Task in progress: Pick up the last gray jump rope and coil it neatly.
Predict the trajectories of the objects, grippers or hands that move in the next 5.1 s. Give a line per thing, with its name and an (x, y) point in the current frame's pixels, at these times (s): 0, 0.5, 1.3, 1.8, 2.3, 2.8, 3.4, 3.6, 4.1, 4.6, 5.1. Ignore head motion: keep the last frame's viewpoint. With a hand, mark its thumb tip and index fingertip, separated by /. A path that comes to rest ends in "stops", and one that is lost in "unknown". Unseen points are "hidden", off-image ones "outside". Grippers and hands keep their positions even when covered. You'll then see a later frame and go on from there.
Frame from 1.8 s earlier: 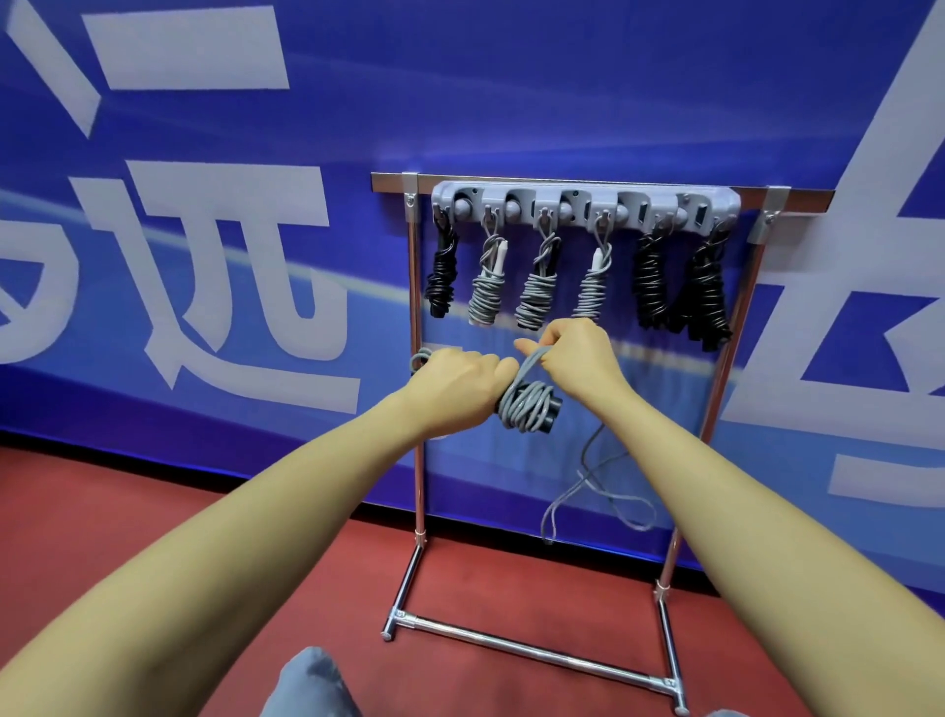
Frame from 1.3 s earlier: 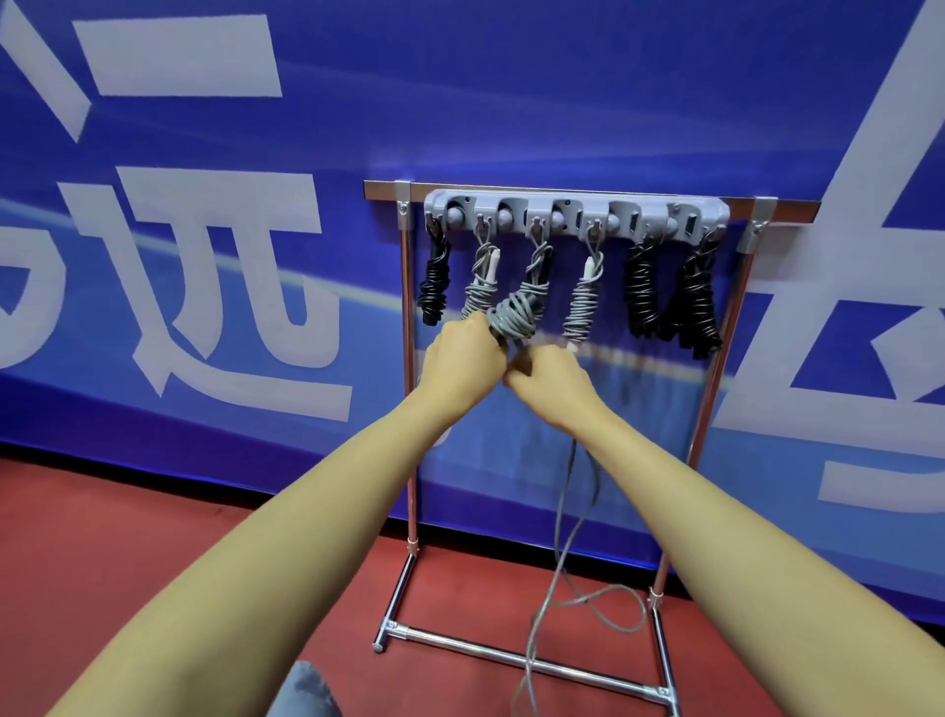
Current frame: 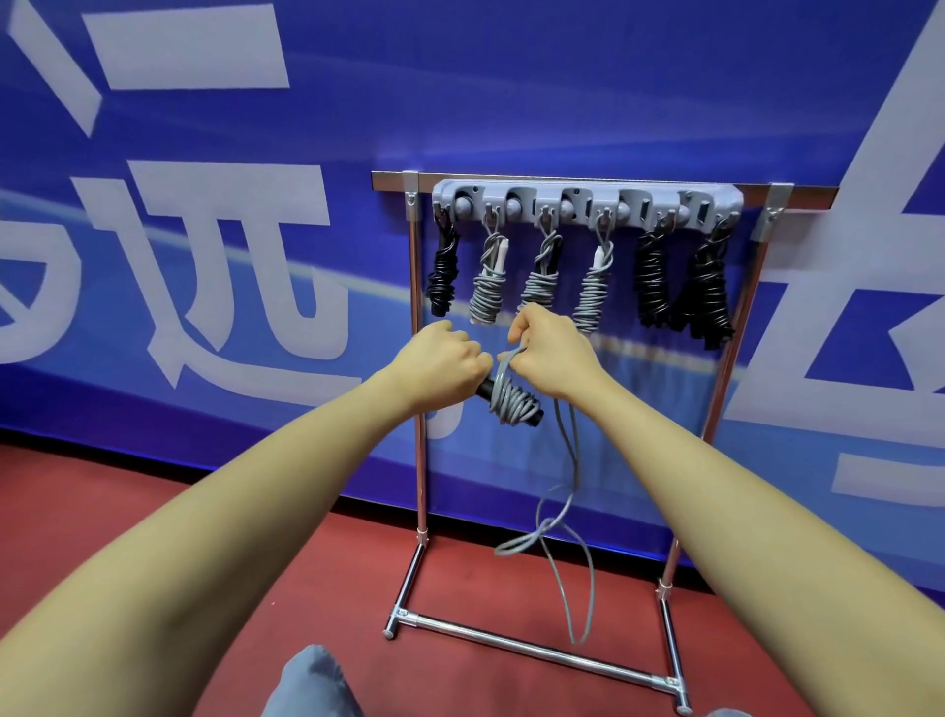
gray jump rope with black handles: (502, 396) (500, 301) (485, 419) (487, 430) (517, 303) (487, 370) (476, 402) (470, 423) (494, 374) (460, 319) (469, 391)
left hand: (448, 366)/(451, 380) (486, 317)/(467, 318) (429, 416)/(438, 414) (466, 380)/(458, 392) (502, 319)/(487, 293) (432, 384)/(449, 357) (389, 406)/(415, 390) (404, 395)/(421, 400) (489, 371)/(470, 350) (441, 341)/(420, 325) (421, 369)/(432, 373)
right hand: (511, 356)/(513, 341) (501, 351)/(520, 372) (504, 345)/(503, 355) (511, 343)/(545, 364) (522, 342)/(539, 355) (501, 392)/(512, 399) (502, 384)/(495, 386) (503, 377)/(518, 378) (514, 367)/(519, 375) (489, 362)/(511, 373) (517, 366)/(512, 370)

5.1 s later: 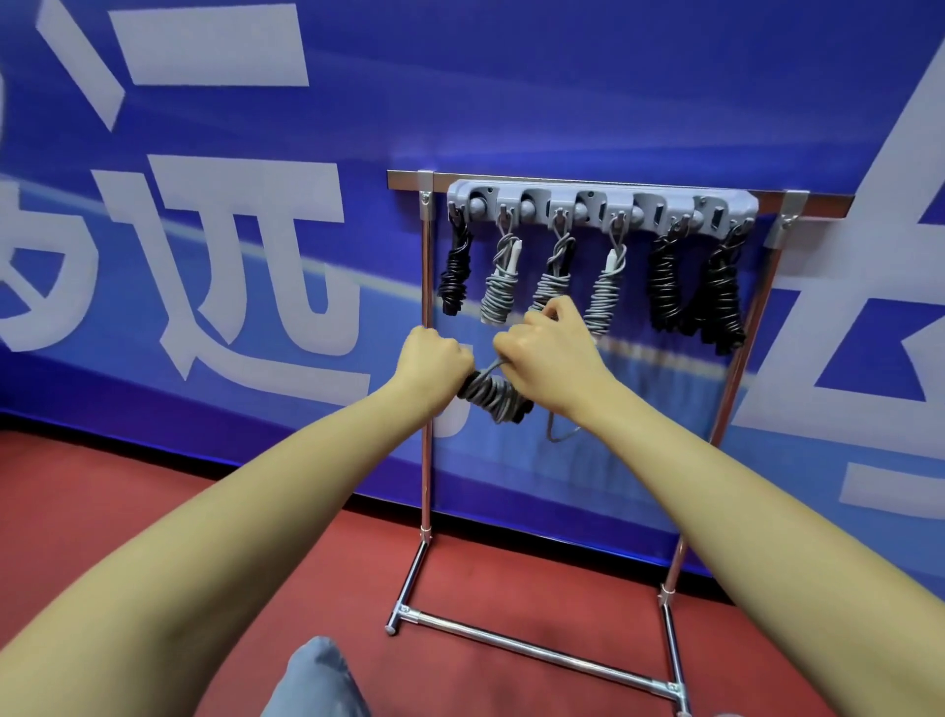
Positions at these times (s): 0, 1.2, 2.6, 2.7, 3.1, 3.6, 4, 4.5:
gray jump rope with black handles: (481, 389) (478, 320) (499, 365) (497, 372) (478, 364) (479, 350) (480, 336) (473, 336)
left hand: (434, 366)/(445, 371) (468, 347)/(445, 335) (504, 389)/(497, 349) (499, 392)/(495, 355) (454, 382)/(462, 341) (465, 366)/(460, 352) (466, 349)/(461, 336) (456, 355)/(450, 339)
right hand: (530, 366)/(525, 370) (524, 364)/(528, 374) (511, 360)/(502, 371) (508, 371)/(498, 388) (498, 389)/(512, 371) (514, 401)/(499, 413) (503, 371)/(516, 382) (485, 392)/(524, 391)

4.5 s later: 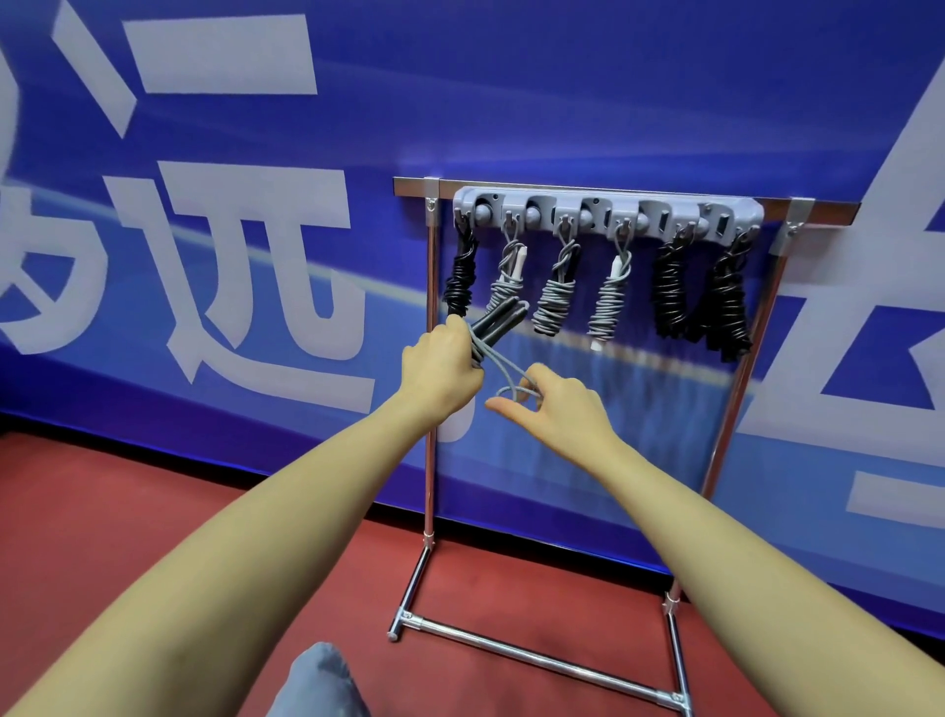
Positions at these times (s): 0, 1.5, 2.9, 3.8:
gray jump rope with black handles: (478, 342) (471, 408) (504, 358) (503, 362)
left hand: (461, 361)/(456, 345) (452, 406)/(452, 398) (504, 381)/(505, 323) (515, 372)/(494, 332)
right hand: (491, 398)/(529, 397) (492, 352)/(499, 359) (516, 354)/(511, 345) (539, 355)/(526, 337)

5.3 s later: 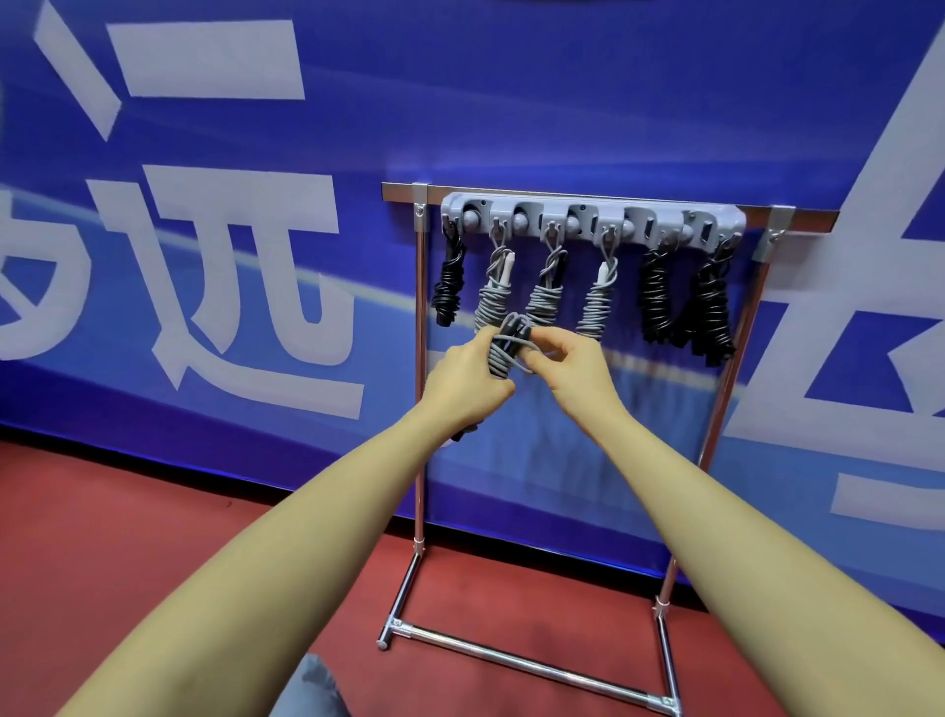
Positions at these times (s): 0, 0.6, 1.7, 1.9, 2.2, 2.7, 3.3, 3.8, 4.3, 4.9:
gray jump rope with black handles: (499, 356) (450, 368) (446, 371) (449, 372) (452, 381) (473, 394) (463, 388) (460, 379) (471, 387) (470, 393)
left hand: (500, 380)/(509, 337) (427, 414)/(452, 382) (437, 393)/(450, 383) (426, 407)/(451, 381) (435, 421)/(457, 390) (465, 398)/(474, 372) (490, 367)/(479, 375) (469, 357)/(470, 372) (504, 364)/(491, 384) (521, 377)/(476, 382)
right hand: (524, 351)/(512, 338) (517, 359)/(521, 362) (508, 369)/(510, 363) (513, 377)/(497, 364) (516, 381)/(493, 380) (517, 369)/(498, 376) (507, 364)/(496, 364) (507, 362)/(492, 336) (521, 347)/(509, 347) (526, 353)/(516, 355)

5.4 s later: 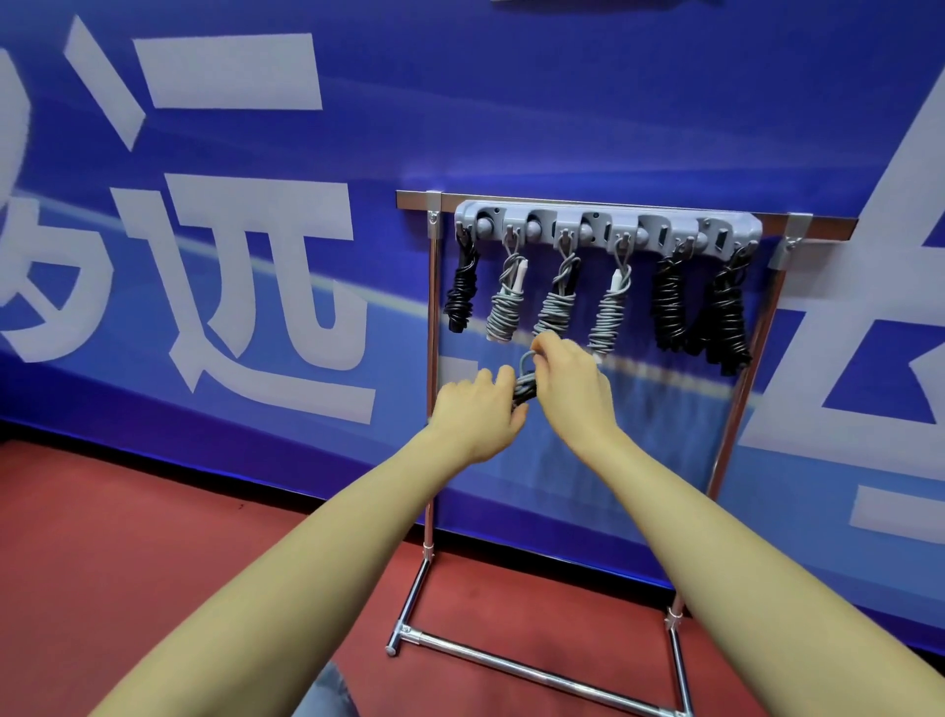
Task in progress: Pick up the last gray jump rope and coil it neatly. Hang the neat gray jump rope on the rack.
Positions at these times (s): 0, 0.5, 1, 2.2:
gray jump rope with black handles: (495, 401) (532, 390) (573, 396) (647, 324)
left hand: (524, 393)/(500, 376) (548, 392)/(530, 365) (593, 331)/(576, 337) (669, 252)/(671, 250)
right hand: (545, 351)/(540, 353) (583, 317)/(570, 334) (596, 303)/(589, 313) (703, 249)/(692, 256)

